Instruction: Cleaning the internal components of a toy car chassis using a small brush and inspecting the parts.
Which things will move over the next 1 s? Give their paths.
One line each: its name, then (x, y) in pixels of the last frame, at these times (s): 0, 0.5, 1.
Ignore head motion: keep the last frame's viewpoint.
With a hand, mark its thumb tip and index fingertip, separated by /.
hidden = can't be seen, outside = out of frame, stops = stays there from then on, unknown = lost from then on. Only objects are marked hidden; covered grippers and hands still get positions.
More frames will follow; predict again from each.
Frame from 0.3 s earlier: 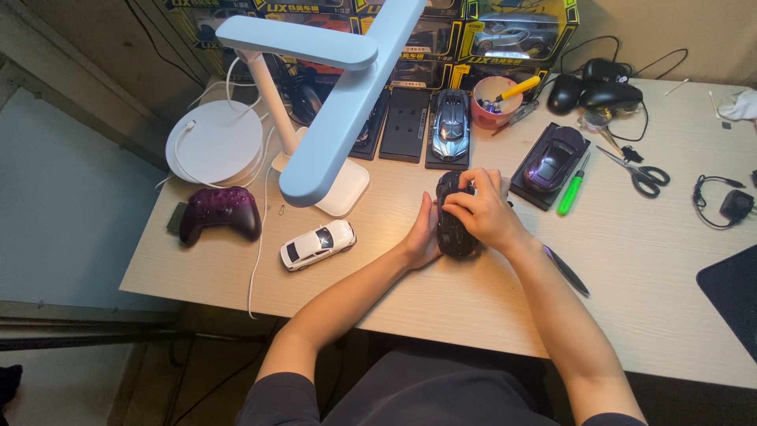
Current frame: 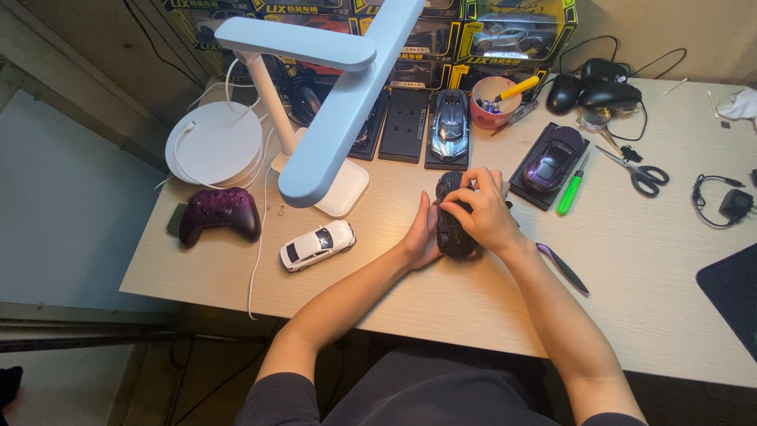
left hand: (424, 191)/(467, 191) (420, 191)/(463, 196) (433, 191)/(469, 206)
right hand: (443, 202)/(450, 203) (443, 201)/(452, 203) (575, 189)/(591, 205)

